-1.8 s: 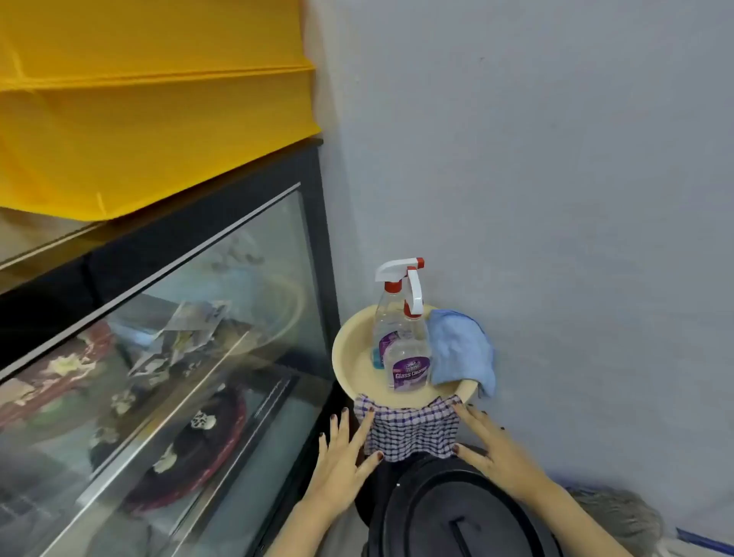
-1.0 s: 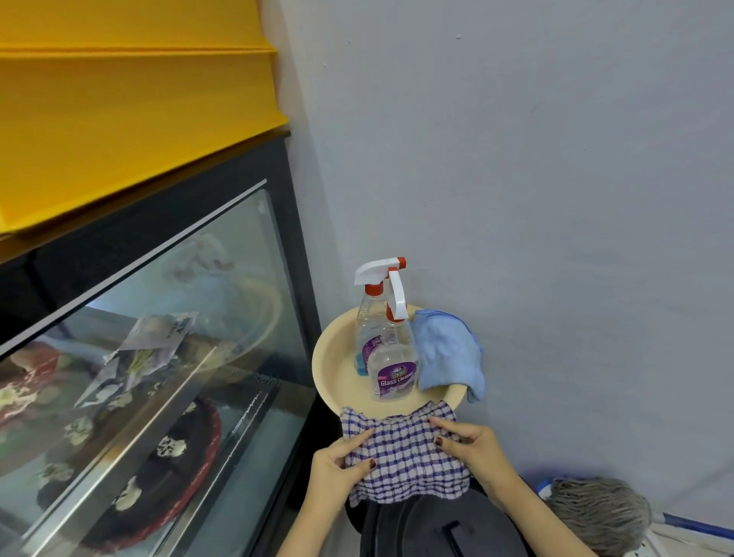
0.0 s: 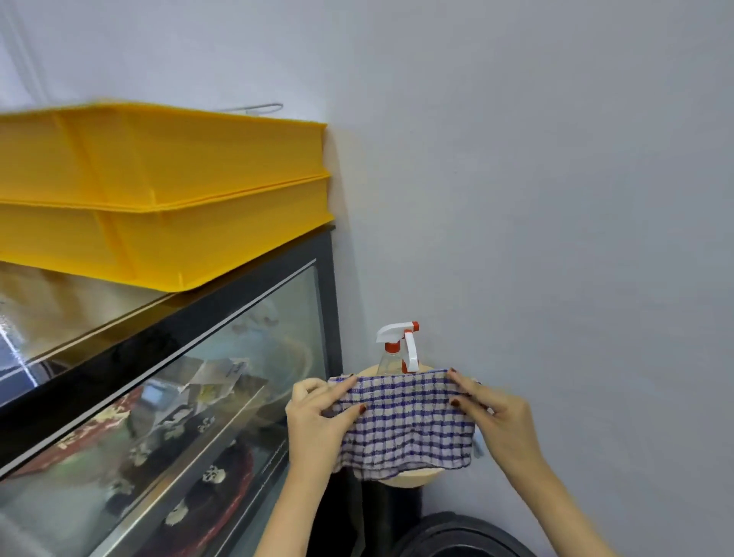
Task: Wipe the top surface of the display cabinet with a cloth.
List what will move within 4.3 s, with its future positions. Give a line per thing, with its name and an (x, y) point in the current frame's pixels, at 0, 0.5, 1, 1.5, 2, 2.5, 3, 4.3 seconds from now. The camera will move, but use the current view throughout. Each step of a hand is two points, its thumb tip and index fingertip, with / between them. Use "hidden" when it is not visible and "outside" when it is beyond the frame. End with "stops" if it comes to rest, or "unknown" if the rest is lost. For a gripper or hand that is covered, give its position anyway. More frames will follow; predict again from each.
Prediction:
blue and white checkered cloth: (404, 423) (296, 432) hidden hidden outside outside outside outside
left hand: (362, 409)/(352, 371) (211, 359)/(171, 322) unknown
right hand: (454, 403)/(450, 370) (403, 354)/(407, 320) unknown

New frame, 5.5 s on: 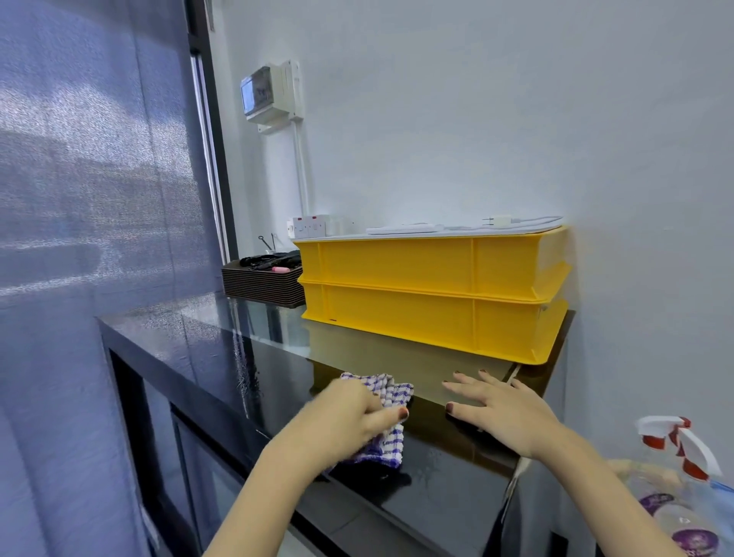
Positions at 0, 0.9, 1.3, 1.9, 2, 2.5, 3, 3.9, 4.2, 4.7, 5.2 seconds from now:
blue and white checkered cloth: (380, 425) (336, 379) (364, 427) (467, 422) (436, 424) (473, 410) (346, 394) (504, 392) (386, 414) (486, 400) (333, 385)
left hand: (401, 404)/(371, 429) (345, 371)/(327, 360) (363, 402)/(370, 371) (466, 407)/(463, 372) (437, 407)/(435, 373) (478, 399)/(457, 371) (351, 384)/(335, 365) (507, 384)/(490, 357) (387, 400)/(382, 372) (487, 393)/(472, 367) (331, 375)/(328, 355)
right hand: (445, 401)/(438, 377) (447, 398)/(438, 378) (461, 391)/(443, 378) (492, 314)/(475, 290) (492, 315)/(473, 291) (496, 305)/(467, 288) (499, 311)/(457, 291) (507, 295)/(486, 287) (508, 296)/(487, 289) (505, 295)/(487, 292) (450, 362)/(432, 335)

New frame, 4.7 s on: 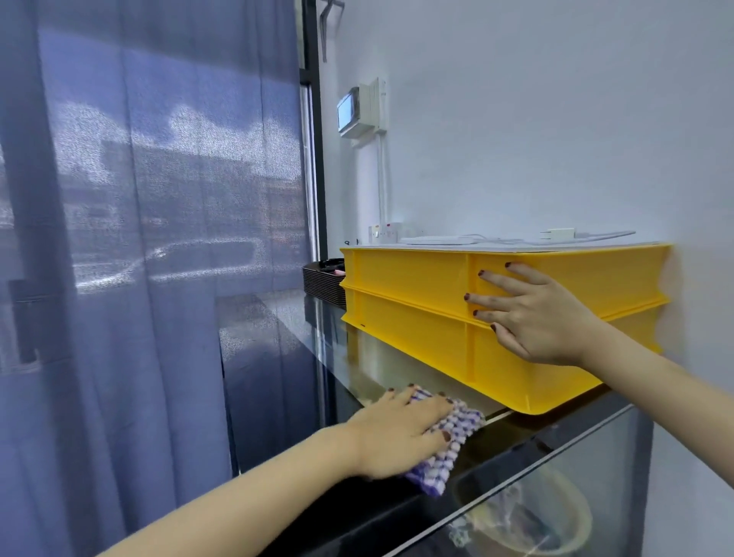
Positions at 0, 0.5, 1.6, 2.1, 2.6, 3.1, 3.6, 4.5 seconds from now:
blue and white checkered cloth: (447, 439) (323, 385) (330, 352) (313, 365) (348, 399) (295, 340) (310, 386) (369, 356)
left hand: (442, 429)/(449, 398) (319, 375)/(329, 356) (326, 343)/(339, 332) (309, 352)/(328, 339) (340, 383)/(370, 367) (289, 329)/(303, 322) (302, 371)/(332, 358) (364, 344)/(381, 331)
right hand: (492, 323)/(487, 317) (396, 385)/(400, 354) (342, 433)/(360, 399) (357, 427)/(377, 398) (362, 429)/(397, 408) (367, 437)/(404, 419) (349, 433)/(393, 419) (342, 424)/(385, 409)

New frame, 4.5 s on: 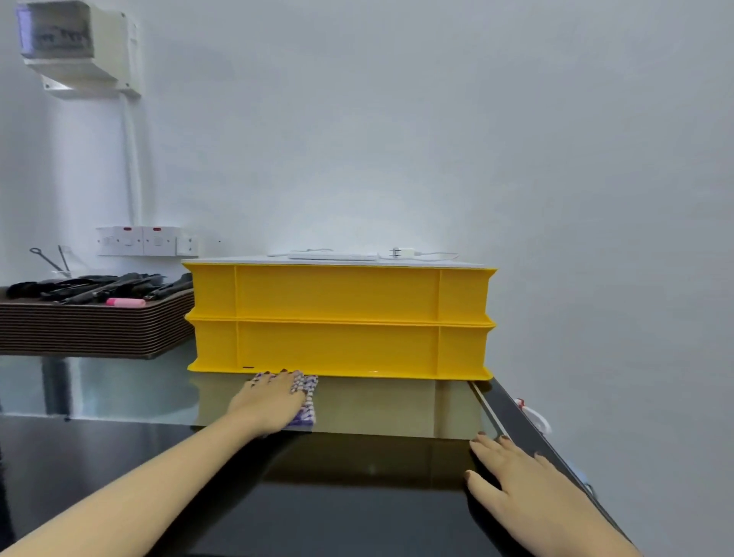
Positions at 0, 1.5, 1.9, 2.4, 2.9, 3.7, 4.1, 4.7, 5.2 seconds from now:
blue and white checkered cloth: (300, 400) (118, 479) (192, 448) (72, 447) (263, 486) (245, 444) (170, 391) (234, 417) (266, 412)
left hand: (298, 387)/(296, 365) (113, 455)/(145, 417) (177, 431)/(195, 410) (62, 431)/(84, 404) (254, 459)/(265, 418) (240, 427)/(263, 398) (159, 379)/(168, 375) (231, 403)/(250, 377) (259, 401)/(278, 379)
right hand: (457, 460)/(455, 424) (326, 449)/(355, 425) (370, 451)/(378, 423) (368, 450)/(378, 423) (367, 452)/(374, 424) (319, 447)/(344, 414) (318, 447)/(340, 414) (315, 442)/(343, 414) (312, 444)/(342, 415)

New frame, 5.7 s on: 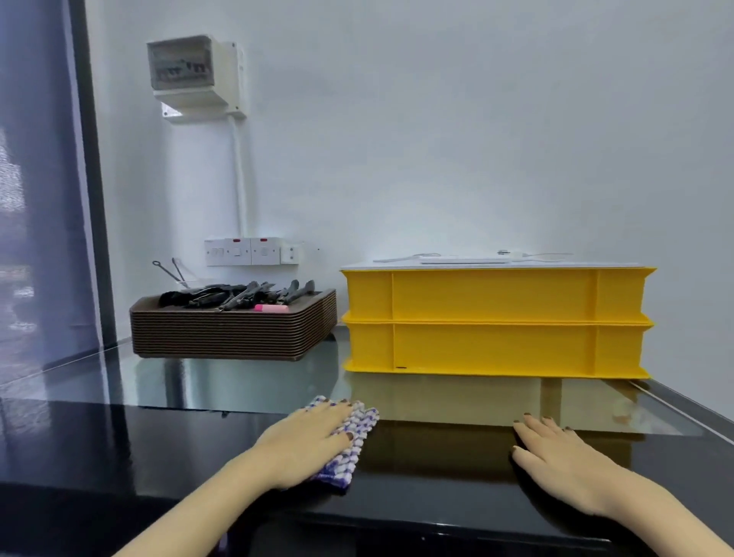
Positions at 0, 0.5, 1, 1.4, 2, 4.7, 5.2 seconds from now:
blue and white checkered cloth: (345, 443) (192, 401) (407, 461) (251, 422) (325, 386) (352, 378) hidden
left hand: (347, 429)/(357, 394) (186, 389)/(192, 378) (404, 441)/(406, 410) (252, 407)/(263, 381) (316, 373)/(321, 366) (331, 365)/(348, 347) unknown
right hand: (508, 444)/(507, 414) (397, 420)/(397, 400) (466, 423)/(467, 402) (464, 428)/(467, 403) (368, 405)/(370, 381) (360, 404)/(364, 379) (362, 406)/(366, 382)

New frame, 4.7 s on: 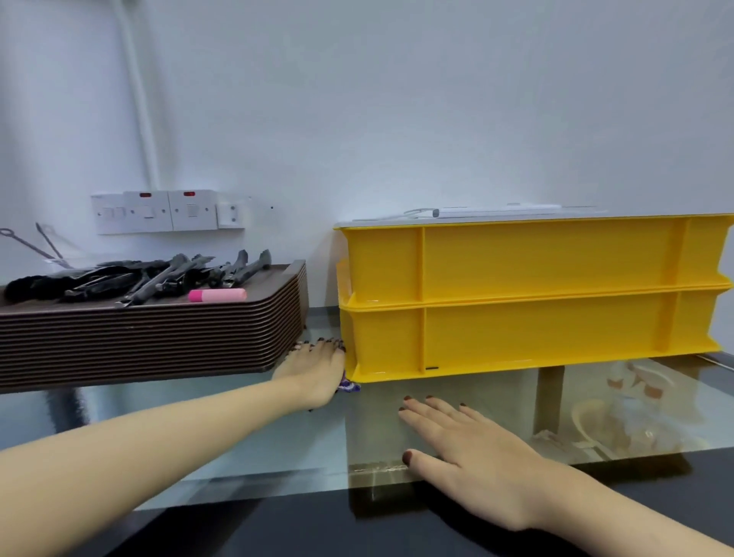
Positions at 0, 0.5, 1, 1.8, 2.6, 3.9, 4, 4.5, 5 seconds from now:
blue and white checkered cloth: (346, 385) hidden hidden (266, 417) (158, 541) outside outside outside outside
right hand: (397, 447)/(387, 397) (400, 449)/(389, 400) (401, 445)/(390, 399) (537, 475)/(518, 428) (635, 471)/(587, 430) (351, 550)/(368, 473) (341, 545)/(363, 468) (376, 543)/(374, 514) (377, 535)/(368, 502)

